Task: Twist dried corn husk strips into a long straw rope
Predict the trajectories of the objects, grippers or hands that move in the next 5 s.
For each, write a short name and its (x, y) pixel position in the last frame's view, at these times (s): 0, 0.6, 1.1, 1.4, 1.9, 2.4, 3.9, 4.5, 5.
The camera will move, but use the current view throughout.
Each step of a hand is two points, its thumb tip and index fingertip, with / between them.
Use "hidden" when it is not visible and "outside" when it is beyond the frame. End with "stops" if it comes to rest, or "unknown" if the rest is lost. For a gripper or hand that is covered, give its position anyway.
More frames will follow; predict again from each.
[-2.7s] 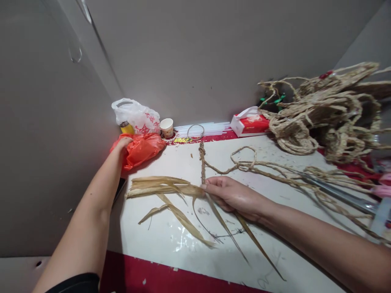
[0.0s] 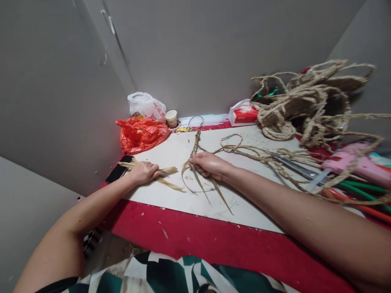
braided corn husk rope: (195, 146) (199, 143) (201, 142) (203, 141) (201, 142) (201, 143) (194, 142) stops
bunch of dried corn husks: (148, 171) (160, 150) (161, 150) (160, 149) (164, 150) (165, 154) (148, 151) (141, 157) (148, 150)
left hand: (162, 172)/(155, 172) (174, 164)/(168, 160) (167, 158)/(168, 153) (165, 157)/(165, 149) (165, 160)/(170, 153) (160, 153)/(167, 145) (144, 135)/(140, 134) (151, 138)/(148, 140) (158, 140)/(154, 139)

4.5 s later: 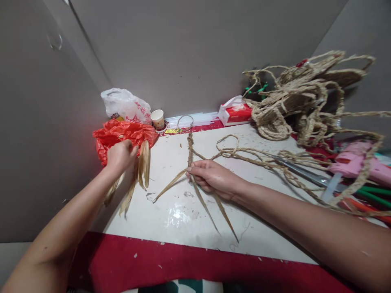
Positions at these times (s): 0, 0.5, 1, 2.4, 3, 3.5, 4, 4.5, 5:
bunch of dried corn husks: (125, 177) (134, 164) stops
wide dried corn husk: (144, 165) (146, 165) (188, 190) (185, 197) (185, 196) (168, 172) (105, 166) (141, 176) (141, 176)
narrow corn husk strip: hidden hidden hidden hidden hidden hidden (195, 207) (198, 203) (207, 206)
left hand: (136, 148)/(132, 150) (145, 152)/(139, 151) (186, 168)/(186, 166) (190, 175)/(187, 175) (191, 174)/(190, 174) (167, 155)/(164, 153) (126, 158)/(124, 148) (193, 169)/(189, 174) (192, 168)/(187, 173)
right hand: (186, 169)/(190, 175) (186, 167)/(190, 174) (187, 167)/(198, 171) (185, 169)/(199, 173) (188, 171)/(202, 174) (189, 173)/(197, 176) (189, 175)/(196, 177) (187, 174)/(200, 175) (194, 175)/(206, 172)

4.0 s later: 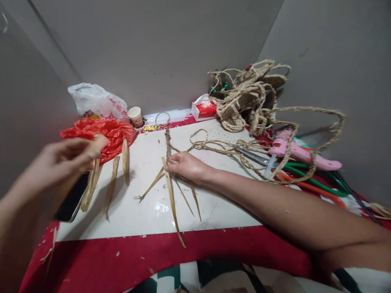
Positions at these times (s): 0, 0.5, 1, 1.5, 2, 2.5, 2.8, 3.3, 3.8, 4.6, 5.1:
wide dried corn husk: (76, 169) (121, 176) stops
narrow corn husk strip: (172, 198) (174, 193) (181, 195) (181, 195) (182, 195) (186, 193) (189, 192) (189, 191) (189, 185) (196, 189) (198, 192)
left hand: (99, 158)/(97, 148) (168, 163)/(165, 168) (167, 162)/(164, 167) (170, 161)/(164, 167) (170, 161)/(165, 166) (169, 163)/(164, 165) (168, 162)/(162, 166) (168, 162)/(166, 165) (170, 162)/(167, 165) (171, 161)/(171, 165) (172, 161)/(171, 165)
right hand: (165, 169)/(172, 170) (163, 168)/(175, 168) (169, 168)/(180, 165) (169, 170)/(180, 169) (170, 166)/(178, 168) (173, 165)/(179, 167) (172, 167)/(178, 167) (170, 165)/(172, 160) (170, 157)/(171, 152) (172, 162)/(171, 160) (174, 162)/(174, 165)

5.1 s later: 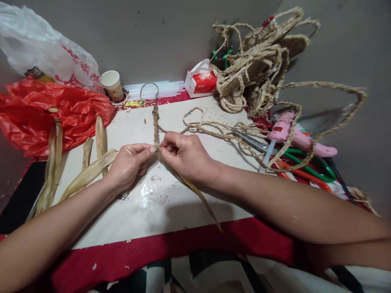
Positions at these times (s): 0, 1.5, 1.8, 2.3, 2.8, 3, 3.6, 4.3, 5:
narrow corn husk strip: (193, 188) (190, 196) (173, 202) (176, 216) (195, 184) (204, 183) (202, 193) (197, 203) (188, 181)
left hand: (160, 149)/(159, 154) (159, 150)/(160, 157) (160, 151)/(161, 158) (162, 151)/(159, 156) (162, 149)/(158, 154) (161, 151)/(161, 156) (153, 156)/(149, 166) (162, 177)/(157, 180) (158, 155)/(155, 166)
right hand: (162, 149)/(163, 153) (156, 156)/(158, 167) (158, 162)/(162, 173) (146, 178)/(160, 183) (150, 150)/(156, 160) (152, 148)/(159, 161) (155, 152)/(160, 165) (157, 161)/(160, 165) (158, 159)/(162, 165)

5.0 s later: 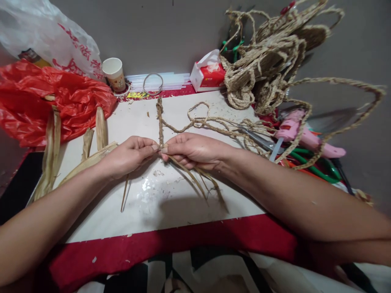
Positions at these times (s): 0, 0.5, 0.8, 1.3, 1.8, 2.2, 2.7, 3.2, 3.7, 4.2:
narrow corn husk strip: (193, 177) (185, 174) (184, 175) (165, 187) (143, 200) (163, 194) (139, 200) (178, 190) (174, 197) (172, 205)
left hand: (162, 149)/(158, 160) (163, 150)/(159, 158) (162, 152)/(160, 161) (165, 150)/(156, 162) (163, 146)/(159, 155) (162, 144)/(152, 153) (163, 145)/(159, 154) (166, 149)/(161, 157) (159, 158)/(154, 167) (161, 171)/(159, 170)
right hand: (161, 153)/(165, 160) (165, 155)/(173, 164) (166, 158)/(176, 166) (163, 161)/(169, 172) (165, 131)/(180, 149) (165, 153)/(161, 140) unknown

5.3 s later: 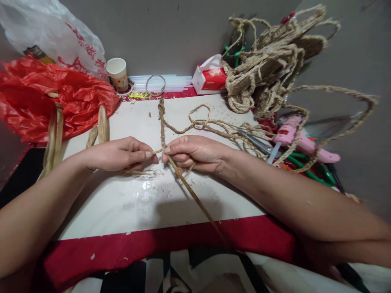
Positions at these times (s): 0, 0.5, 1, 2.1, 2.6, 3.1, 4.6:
braided corn husk rope: (162, 125) (162, 124) (163, 125) (150, 117) (151, 126) (155, 127) (157, 127)
wide dried corn husk: (88, 164) (88, 164) (88, 164) (66, 171) (39, 86) (170, 217) (147, 204)
narrow corn husk strip: (192, 192) (185, 192) (176, 189) (168, 190) (163, 192) (169, 195) hidden
left hand: (156, 162)/(146, 175) (166, 149)/(167, 164) (166, 150)/(164, 161) (159, 155)/(162, 154) (160, 154)/(159, 163) (162, 153)/(160, 165) (162, 148)/(159, 157)
right hand: (164, 153)/(165, 160) (163, 154)/(165, 161) (162, 157)/(161, 165) (114, 149)/(113, 151) (132, 75)/(140, 70) (164, 167)/(160, 156) (153, 174)/(160, 180)

